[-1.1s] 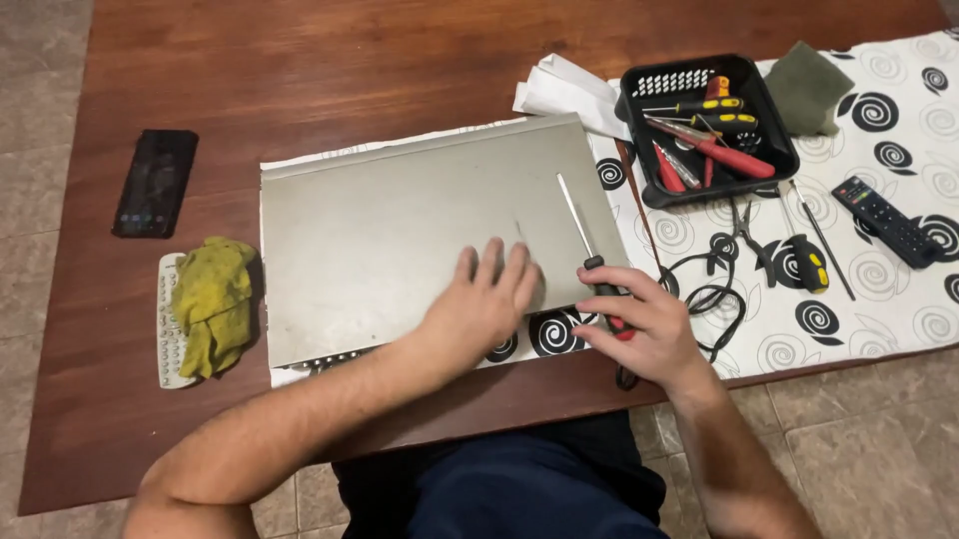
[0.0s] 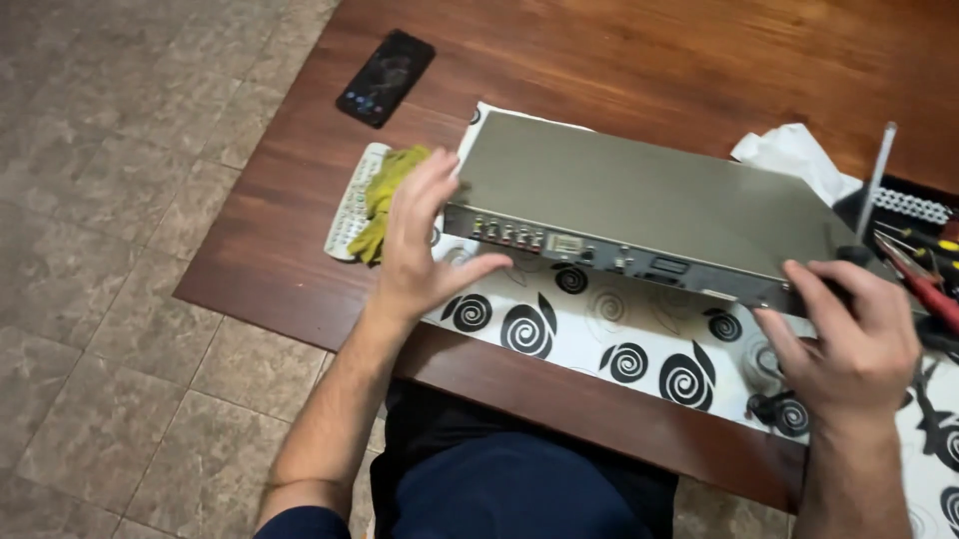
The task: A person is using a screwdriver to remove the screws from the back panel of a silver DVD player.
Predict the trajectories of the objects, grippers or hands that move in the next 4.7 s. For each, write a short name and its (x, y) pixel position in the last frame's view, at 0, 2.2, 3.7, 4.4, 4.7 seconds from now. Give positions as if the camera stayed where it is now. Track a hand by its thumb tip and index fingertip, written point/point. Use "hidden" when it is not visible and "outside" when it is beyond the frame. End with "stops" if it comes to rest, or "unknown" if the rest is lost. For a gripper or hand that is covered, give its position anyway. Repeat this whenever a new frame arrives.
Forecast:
silver DVD player: (652, 217) (669, 254) (725, 263) (713, 249) (711, 245)
red and black screwdriver: (856, 252) (656, 349) (501, 386) (515, 331) (449, 307)
left hand: (512, 261)/(453, 176) (559, 306)/(525, 236) (560, 310)/(528, 231) (534, 300)/(525, 235) (527, 294)/(525, 228)
right hand: (759, 292)/(795, 265) (708, 414)/(656, 324) (541, 473)/(516, 456) (511, 425)/(512, 379) (549, 478)/(487, 428)

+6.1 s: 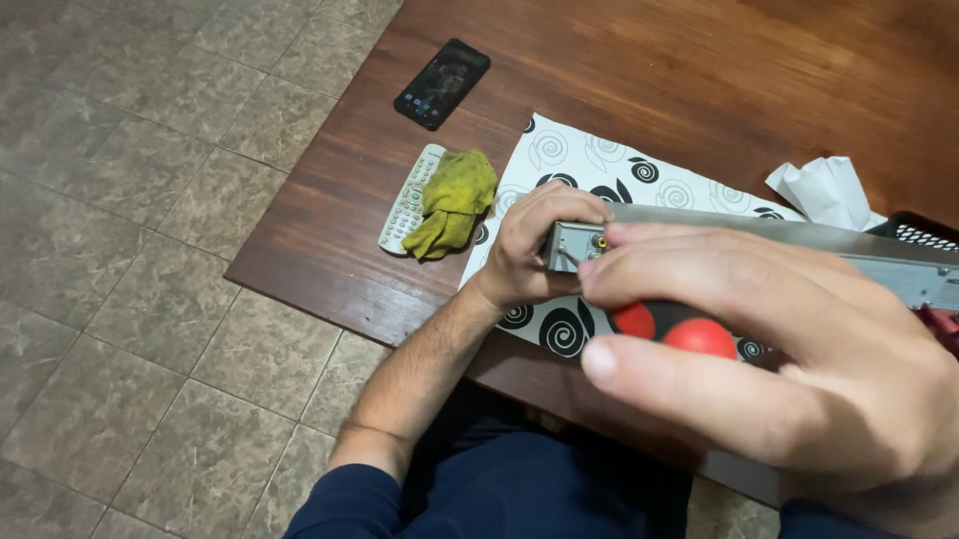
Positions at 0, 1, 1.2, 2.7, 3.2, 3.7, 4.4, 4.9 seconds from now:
silver DVD player: (779, 247) (754, 248) (762, 253) (751, 261) (715, 261) (697, 238) (755, 234) (764, 232)
red and black screwdriver: hidden hidden (701, 289) hidden hidden (734, 260) (671, 202) (674, 202)
small metal screw: hidden hidden (565, 236) hidden hidden (610, 245) (568, 213) (567, 210)
left hand: (599, 284)/(599, 219) (605, 271)/(597, 204) (625, 285)/(600, 211) (700, 308)/(652, 243) (704, 303)/(654, 237) (659, 276)/(641, 219) (612, 253)/(603, 188) (611, 253)/(604, 188)

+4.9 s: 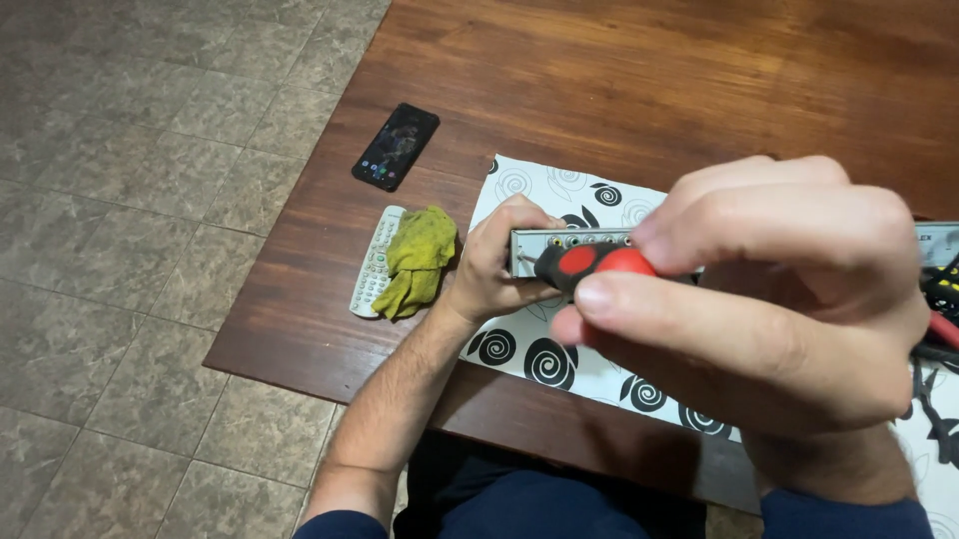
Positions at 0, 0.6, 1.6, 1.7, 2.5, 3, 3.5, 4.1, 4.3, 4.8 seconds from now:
silver DVD player: (704, 252) (779, 249) (753, 256) (749, 257) (759, 252) (740, 251) (745, 249) (745, 250) (739, 250) (700, 251)
red and black screwdriver: (569, 265) (604, 302) (603, 283) (607, 287) (574, 309) (713, 332) (555, 237) hidden hidden hidden
small metal screw: (518, 255) (516, 262) (521, 265) (518, 264) (523, 263) (521, 262) (523, 257) (526, 255) (524, 288) (521, 337)
left hand: (567, 290)/(552, 228) (562, 294)/(547, 234) (566, 299)/(551, 234) (566, 294)/(550, 235) (566, 280)/(552, 232) (585, 292)/(553, 229) (572, 272)/(549, 231) (576, 280)/(549, 236) (576, 287)/(554, 228) (595, 279)/(563, 223)
right hand: (554, 319)/(588, 280) (536, 367)/(634, 340) (618, 334)/(669, 332) (565, 336)/(660, 322) (549, 341)/(615, 340) (716, 401)/(780, 335) (556, 257)/(554, 256) (553, 250)/(549, 239) (576, 311)/(573, 294) (522, 349)/(527, 339)

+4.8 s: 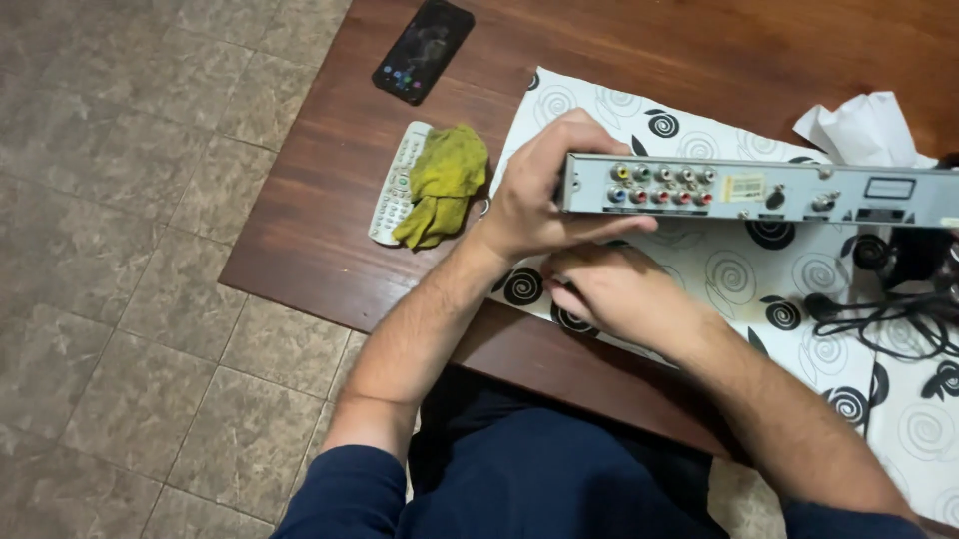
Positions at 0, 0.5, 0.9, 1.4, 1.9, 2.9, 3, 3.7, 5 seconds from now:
silver DVD player: (794, 192) (806, 215) (766, 258) (725, 278) (729, 264) (734, 264) (730, 275) (870, 201) (854, 201)
small metal screw: (548, 275) (608, 357) (666, 371) (487, 115) (483, 81) stops
left hand: (652, 217)/(624, 147) (643, 268)/(617, 198) (585, 297)/(587, 294) (588, 332)/(578, 332) (594, 323)/(584, 328) (589, 318)/(577, 323) (592, 317)/(578, 320) (645, 238)/(617, 170) (645, 239)/(613, 169)
right hand: (550, 288)/(555, 278) (612, 381)/(616, 378) (746, 381)/(669, 379) (497, 120)/(489, 123) (489, 84)/(483, 84) (503, 62)/(483, 39) (550, 28)/outside outside outside

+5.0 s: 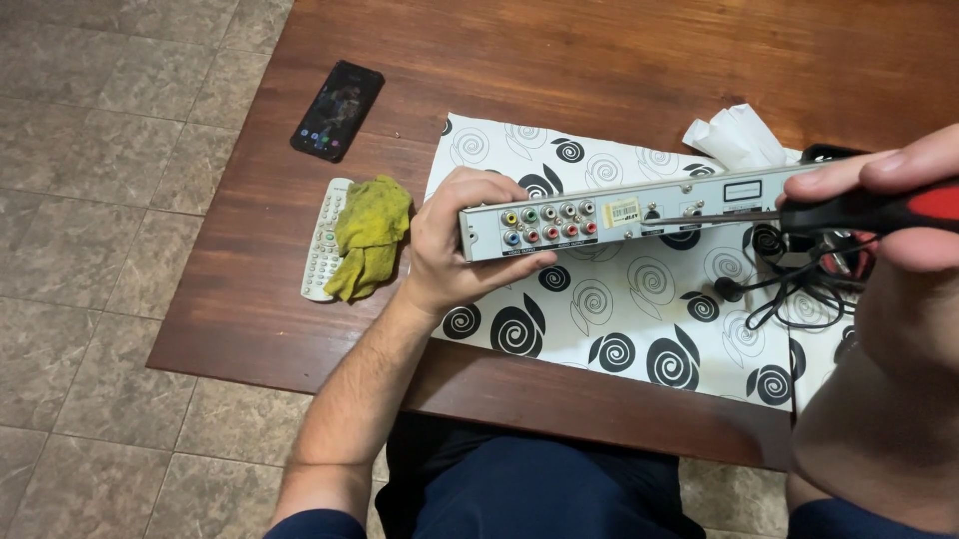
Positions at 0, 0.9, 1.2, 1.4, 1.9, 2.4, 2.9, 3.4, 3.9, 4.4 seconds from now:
silver DVD player: (712, 199) (712, 193) (711, 196) (711, 195) (710, 197) (710, 197) (709, 191) (707, 190) (715, 204) (709, 162)
red and black screwdriver: (809, 214) (817, 206) (865, 149) (877, 144) (884, 144) (899, 146) (864, 158) (839, 114) (842, 126) (900, 26)
left hand: (552, 257)/(508, 198) (548, 250)/(502, 187) (545, 248)/(500, 187) (545, 250)/(500, 190) (546, 248)/(501, 189) (547, 249)/(502, 187) (541, 244)/(499, 184) (537, 241)/(495, 182) (695, 249)/(644, 194) (697, 202)/(648, 146)
right hand: (921, 237)/(880, 169) outside/(905, 148) outside/(929, 90) outside/(947, 87) outside (948, 153)/outside (907, 215)/(928, 180) outside outside outside

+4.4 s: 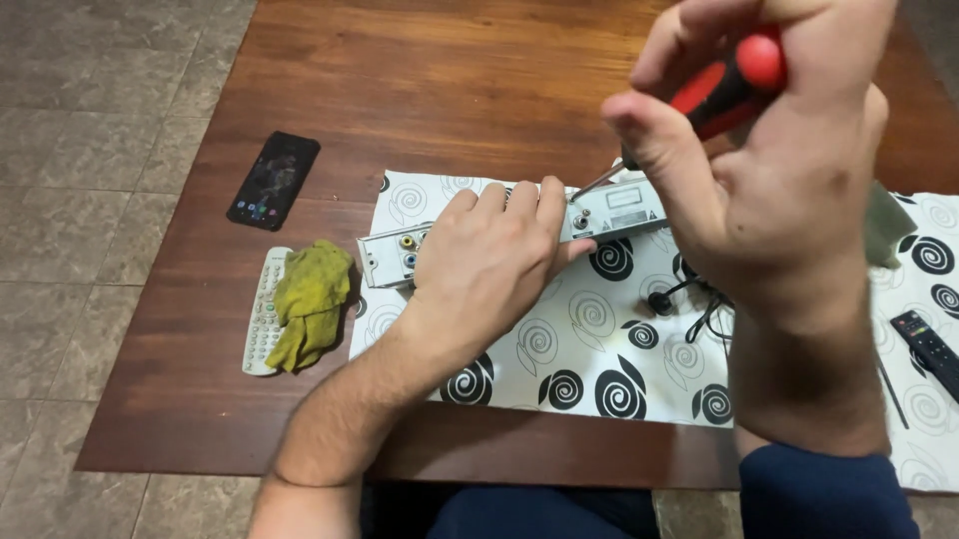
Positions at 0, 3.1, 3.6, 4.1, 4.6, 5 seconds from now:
silver DVD player: (596, 214) (583, 194) stops
red and black screwdriver: (674, 120) (631, 78) (642, 81) (637, 75) (653, 77) (671, 83)
left hand: (593, 249)/(541, 204) (588, 220)/(523, 200) stops
right hand: (618, 83)/(709, 45) (667, 19)/(763, 20) (672, 39)/outside (714, 26)/outside (662, 74)/outside (664, 78)/outside

